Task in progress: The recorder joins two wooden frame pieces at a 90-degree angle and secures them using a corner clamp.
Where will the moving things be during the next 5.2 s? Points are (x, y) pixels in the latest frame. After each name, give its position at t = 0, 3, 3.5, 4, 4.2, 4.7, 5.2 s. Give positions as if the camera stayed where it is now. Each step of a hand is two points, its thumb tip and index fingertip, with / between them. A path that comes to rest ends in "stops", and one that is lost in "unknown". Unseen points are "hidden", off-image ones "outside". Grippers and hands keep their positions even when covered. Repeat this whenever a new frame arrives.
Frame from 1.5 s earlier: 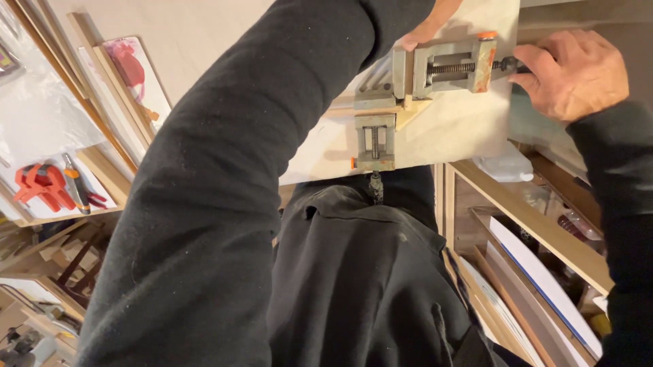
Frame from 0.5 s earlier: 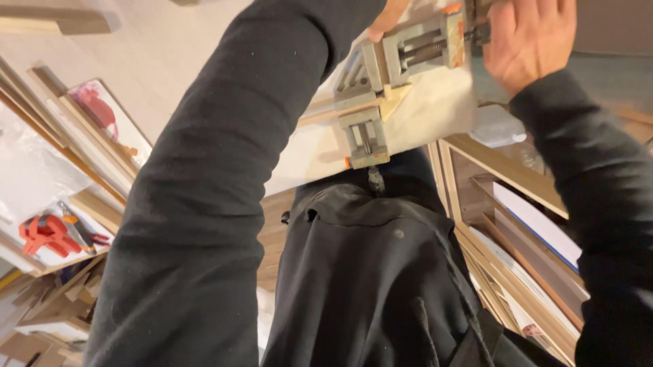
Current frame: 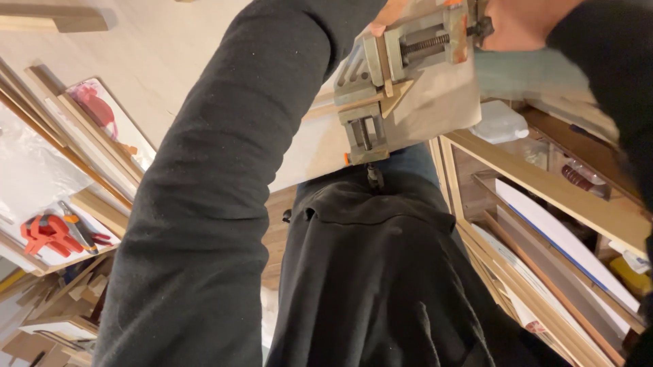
thin wooden frame strip: (335, 108) (335, 108) (335, 108) (335, 108) (335, 108) (303, 121) (303, 119)

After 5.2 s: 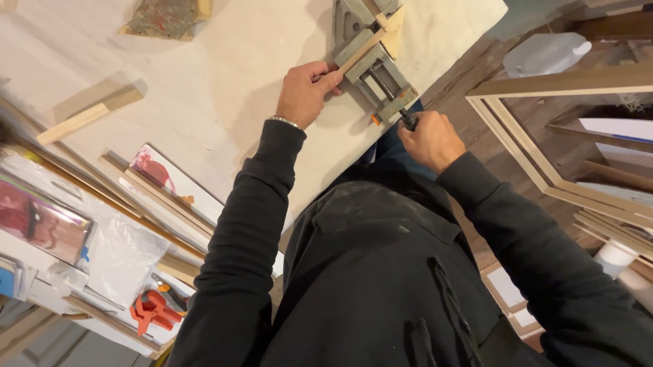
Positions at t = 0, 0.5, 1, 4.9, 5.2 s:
thin wooden frame strip: (326, 82) (318, 85) (318, 94) (288, 127) (288, 127)
left hand: (338, 74)/(340, 78) (334, 75)/(333, 74) (334, 77)/(334, 78) outside (304, 105)/(301, 102)
right hand: (401, 125)/(414, 132) (397, 127)/(416, 123) (390, 128)/(406, 124) (403, 47)/(393, 43) (403, 31)/(396, 33)

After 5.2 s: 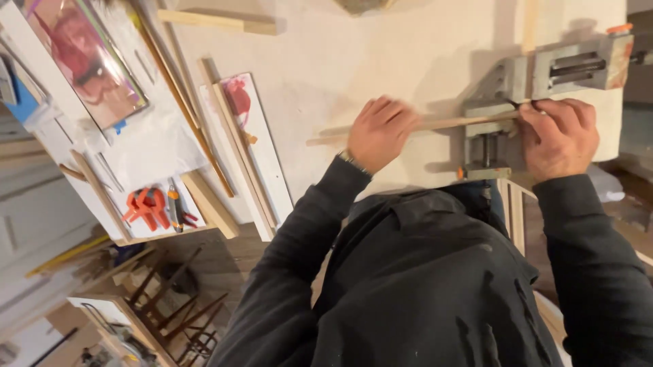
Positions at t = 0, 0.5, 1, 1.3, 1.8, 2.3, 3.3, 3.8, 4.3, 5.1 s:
pine block with angled end: (202, 20) (218, 6) (485, 182) (562, 202) (513, 169) (510, 155) (487, 167) (493, 164) (494, 162) (443, 155)
black corner clamp screw handle: (644, 57) (644, 57) (644, 57) (644, 57) (644, 57) (644, 57) (644, 57) (620, 60) (632, 52) hidden
left hand: (414, 122)/(414, 118) (235, 26)/(238, 6) (461, 212)/(484, 212) (515, 233)/(525, 232) (503, 145)/(481, 87) (504, 128)/(480, 89) (477, 132)/(477, 51) (483, 131)/(475, 50) (482, 130)/(471, 50) (395, 137)/(400, 114)
right hand: (532, 121)/(528, 120) (541, 121)/(537, 116) (540, 181)/(513, 168) (546, 200)/(539, 187) (505, 157)/(504, 159) (503, 203)/(499, 204) unknown

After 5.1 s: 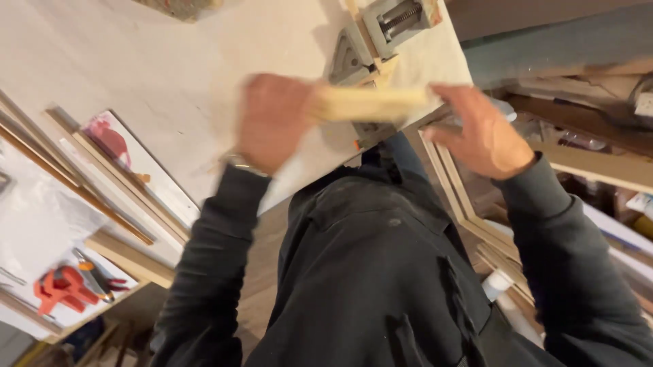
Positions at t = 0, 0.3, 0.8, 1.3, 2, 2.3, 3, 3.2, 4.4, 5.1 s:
pine block with angled end: (362, 104) (206, 88) (187, 90) stops
black corner clamp screw handle: (389, 163) (389, 163) (378, 163) (369, 151) (367, 146) (371, 137) (379, 149) (390, 155) (380, 164) (377, 162)
left hand: (315, 111)/(310, 86) (210, 118)/(177, 83) (351, 149)/(369, 107) (346, 131)/(379, 112) (355, 144)/(344, 75) (356, 142)/(346, 74) (327, 126)/(353, 71) (323, 110)/(355, 76) (360, 140)/(385, 126) (362, 138)/(383, 124)
right hand: (430, 130)/(436, 94) (404, 155)/(401, 143) (380, 155)/(367, 168) (355, 157)/(363, 160) (353, 152)/(360, 158) (358, 150)/(377, 149) (395, 163)/(381, 162) (388, 167)/(390, 160) (391, 171)/(384, 166) (392, 172)/(383, 173)

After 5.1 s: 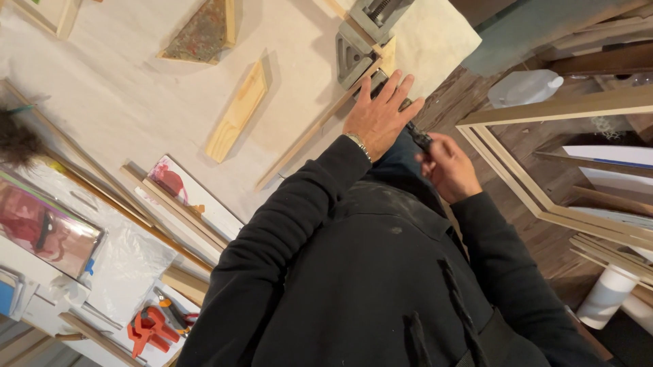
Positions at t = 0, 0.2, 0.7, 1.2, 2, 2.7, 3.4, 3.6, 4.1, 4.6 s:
pine block with angled end: (238, 112) (238, 112) (238, 112) (238, 112) (238, 112) (238, 112) (238, 112) (238, 112) (238, 112) (235, 93)
left hand: (399, 116)/(418, 96) (399, 117)/(418, 97) (401, 114)/(420, 94) (399, 114)/(419, 94) (400, 114)/(420, 95) (402, 116)/(421, 96) (404, 115)/(424, 94) (403, 115)/(423, 94) (396, 133)/(416, 86) (238, 115)/(224, 86)
right hand: (440, 142)/(431, 146) (429, 150)/(430, 139) (435, 146)/(431, 139) (433, 146)/(431, 141) (435, 147)/(435, 144) (442, 142)/(431, 146) (448, 143)/(439, 153) (437, 149)/(437, 140) (447, 144)/(446, 130) (464, 142)/(441, 148)

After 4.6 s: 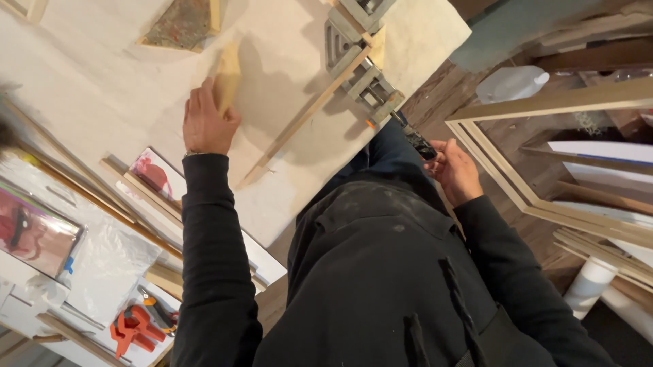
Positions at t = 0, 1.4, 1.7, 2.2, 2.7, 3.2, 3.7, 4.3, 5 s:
pine block with angled end: (225, 87) (391, 42) (391, 41) (390, 40) (386, 43) (370, 58) (362, 45) (366, 37) (398, 8)
thin wooden frame strip: (306, 114) (306, 114) (306, 114) (306, 114) (306, 114) (307, 113) (320, 96) (325, 87) (318, 79)
black corner clamp screw handle: (420, 145) (431, 144) (433, 134) (435, 132) (429, 127) (435, 112) (435, 112) (435, 112) (441, 113)
left hand: (228, 110)/(213, 80) (373, 86)/(378, 41) (371, 83)/(380, 37) (375, 79)/(380, 34) (373, 79)/(378, 36) (358, 93)/(350, 54) (292, 131)/(297, 109) (299, 135)/(295, 114) (400, 43)/(363, 6)
right hand: (454, 140)/(431, 145) (437, 128)/(420, 147) (438, 132)/(434, 131) (445, 123)/(427, 127) (437, 138)/(434, 130) (402, 42)/(378, 37) (405, 42)/(375, 43) (422, 26)/(392, 17) (442, 122)/(446, 108)

